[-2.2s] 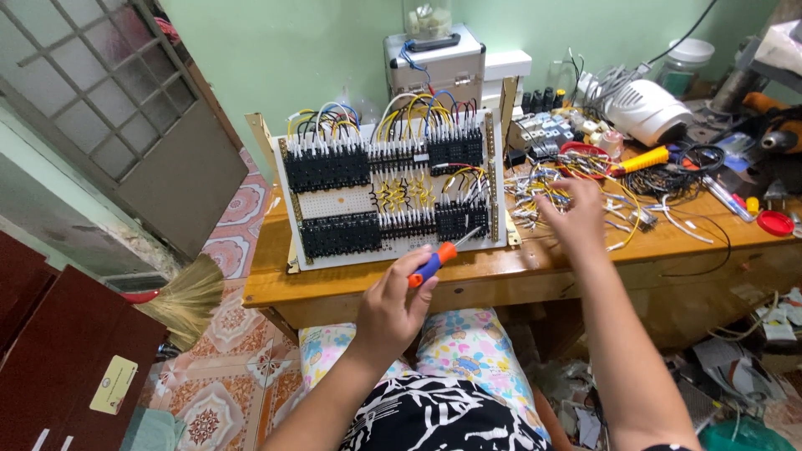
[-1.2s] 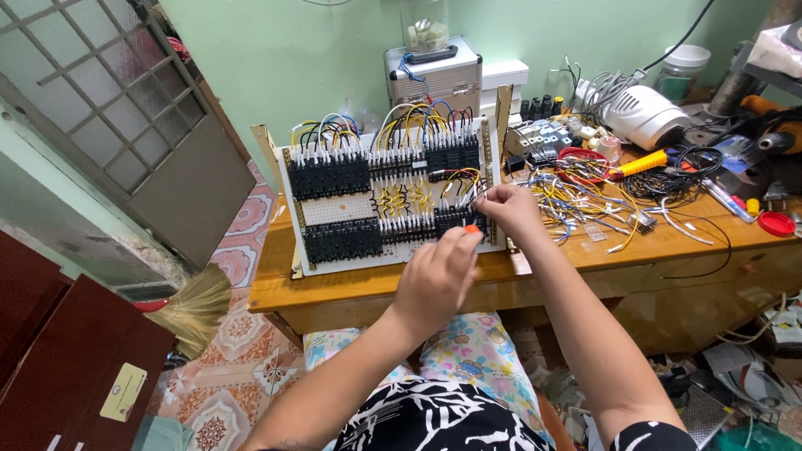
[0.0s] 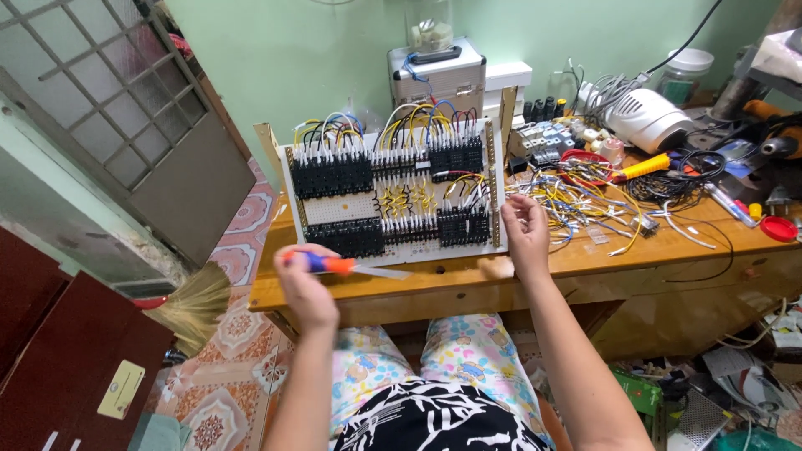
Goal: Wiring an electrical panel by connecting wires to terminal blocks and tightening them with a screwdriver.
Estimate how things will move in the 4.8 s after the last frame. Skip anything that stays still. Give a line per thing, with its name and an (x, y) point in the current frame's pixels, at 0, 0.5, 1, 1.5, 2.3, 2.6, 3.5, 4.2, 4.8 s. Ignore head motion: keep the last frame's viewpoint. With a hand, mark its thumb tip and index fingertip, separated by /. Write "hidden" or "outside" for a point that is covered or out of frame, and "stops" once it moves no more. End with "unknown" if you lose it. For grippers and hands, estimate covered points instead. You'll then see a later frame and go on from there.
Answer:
orange and blue screwdriver: (338, 266) (319, 281) (318, 281) (354, 273) hidden hidden (484, 216) (478, 232) (480, 241)
left hand: (298, 257)/(307, 255) (289, 257)/(297, 263) (289, 257)/(298, 264) (343, 263)/(347, 259) (513, 262)/(521, 249) (516, 254)/(529, 243) (495, 236)/(508, 220) (498, 257)/(486, 230) (498, 261)/(487, 239)
right hand: (504, 205)/(513, 195) (493, 223)/(505, 198) (492, 229)/(510, 205) (496, 218)/(497, 208) (477, 206)/(484, 209) (478, 210)/(485, 214) (485, 220)/(490, 220) (479, 208)/(482, 207) (486, 194)/(491, 194)

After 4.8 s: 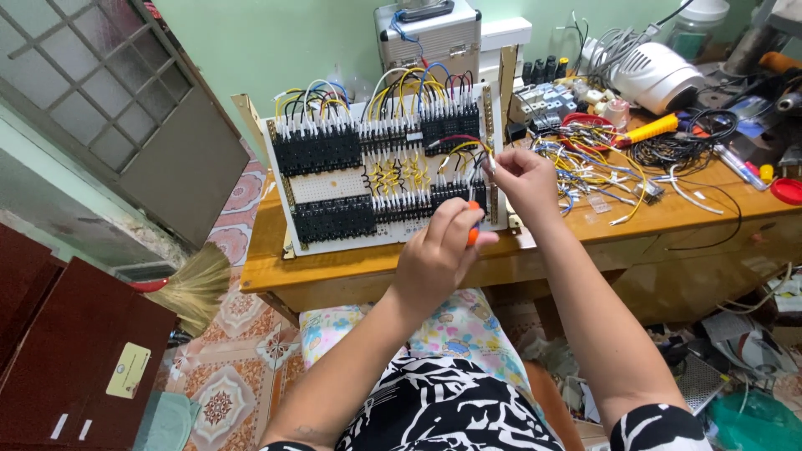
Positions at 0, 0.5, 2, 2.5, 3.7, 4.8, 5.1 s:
orange and blue screwdriver: (474, 215) (456, 225) (476, 203) (361, 239) (454, 189) (489, 192) (492, 192)
short red wire: (462, 138) (581, 176) hidden hidden hidden hidden hidden
left hand: (492, 236)/(481, 213) (476, 251)/(460, 230) (500, 219)/(492, 205) (343, 244)/(343, 232) (461, 200)/(458, 178) (489, 209)/(501, 194) (500, 208)/(506, 204)
right hand: (482, 164)/(486, 164) (579, 179)/(587, 180) (469, 168)/(475, 167) (545, 176)/(554, 174) (477, 166)/(481, 159) (481, 159)/(480, 153) (476, 164)/(477, 155)

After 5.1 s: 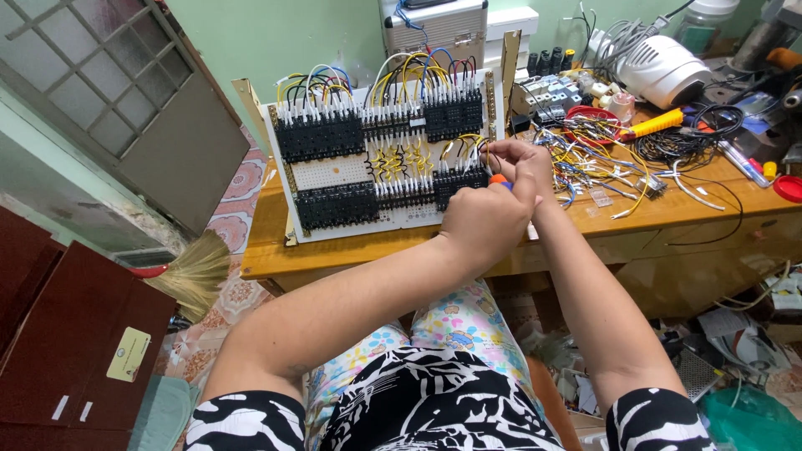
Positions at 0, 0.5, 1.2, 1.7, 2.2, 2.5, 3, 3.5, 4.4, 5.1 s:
orange and blue screwdriver: (499, 182) (414, 205) (311, 233) (316, 235) (313, 240) (311, 245) (452, 190) (472, 193) (522, 188) (527, 192)
left hand: (506, 198)/(512, 193) (524, 189)/(526, 166) (264, 214)/(283, 213) (286, 209)/(296, 221) (284, 216)/(292, 228) (282, 216)/(292, 228) (462, 203)/(451, 178) (488, 204)/(480, 179) (545, 212)/(542, 174) (538, 196)/(556, 174)
right hand: (481, 154)/(483, 144) (494, 131)/(498, 125) (578, 152)/(582, 137) (505, 166)/(508, 144) (511, 176)/(516, 151) (519, 171)/(516, 154) (492, 169)/(487, 165) (495, 170)/(492, 159) (484, 161)/(486, 155) (494, 143)/(491, 135)

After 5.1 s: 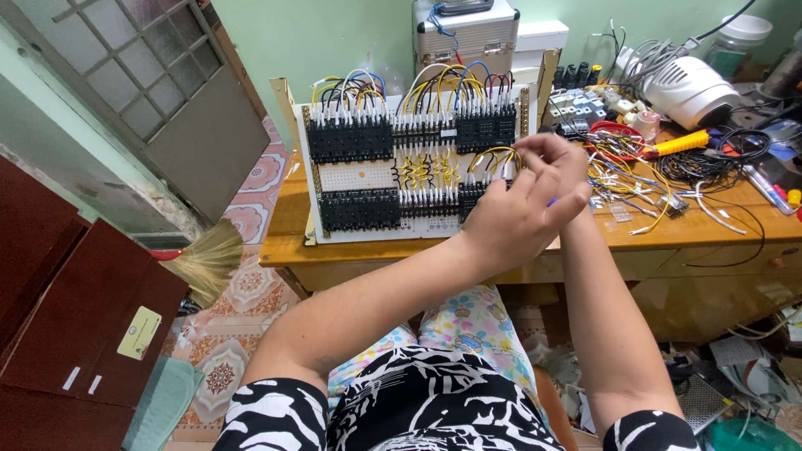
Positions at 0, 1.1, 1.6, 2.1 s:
orange and blue screwdriver: (549, 200) (488, 211) (515, 213) hidden
left hand: (559, 205)/(579, 184) (501, 222)/(491, 205) (520, 211)/(529, 192) (546, 233)/(548, 191)
right hand: (516, 152)/(514, 144) (502, 171)/(507, 163) (508, 173)/(506, 164) (502, 170)/(507, 159)

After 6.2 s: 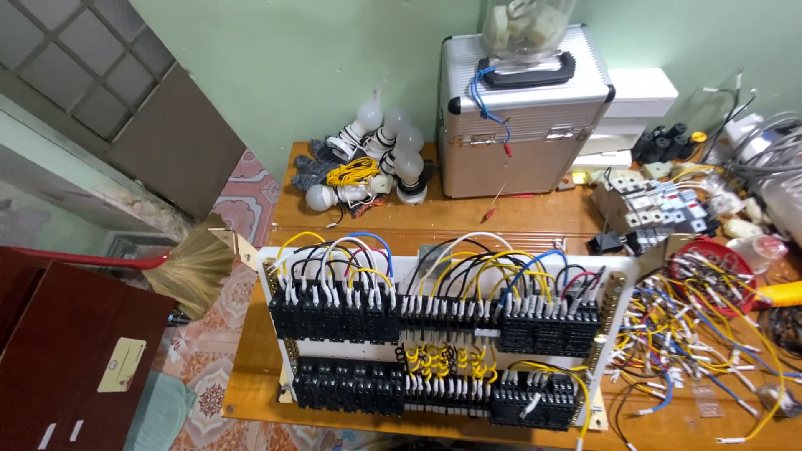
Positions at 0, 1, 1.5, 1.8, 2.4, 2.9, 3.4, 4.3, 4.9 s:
short yellow wire with white ends: (564, 372) (564, 372) (564, 372) (564, 372) (564, 372) (564, 372) (564, 372) (550, 332) (544, 339)

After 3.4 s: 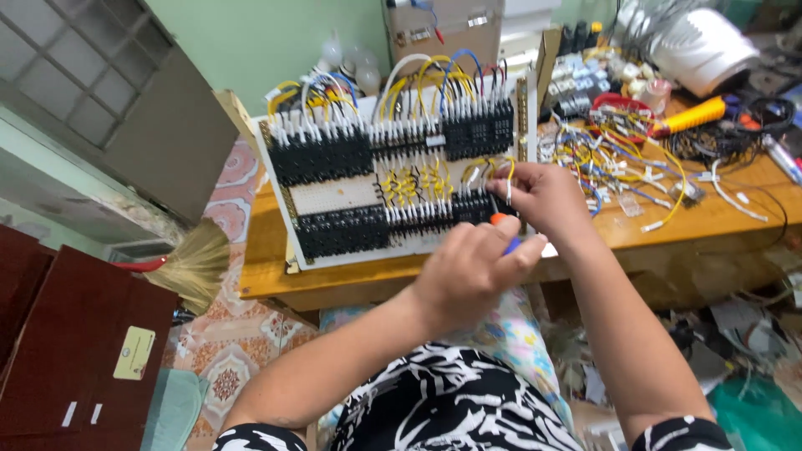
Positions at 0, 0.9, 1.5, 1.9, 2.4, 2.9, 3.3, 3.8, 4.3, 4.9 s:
orange and blue screwdriver: (505, 229) (515, 221) (510, 232) (502, 251) (481, 239) (484, 233) (511, 229) (501, 224) (508, 230) (497, 247)
short yellow wire with white ends: (500, 160) (497, 159) (491, 157) (495, 162) (495, 154) (495, 154) (495, 154) (495, 154) (495, 154) (515, 181)
left hand: (519, 253)/(538, 240) (528, 228)/(538, 225) (529, 247)/(556, 217) (517, 283)/(526, 271) (495, 272)/(495, 253) (499, 261)/(497, 240) (531, 253)/(554, 239) (513, 242)/(529, 246) (530, 255)/(530, 210) (501, 254)/(512, 236)

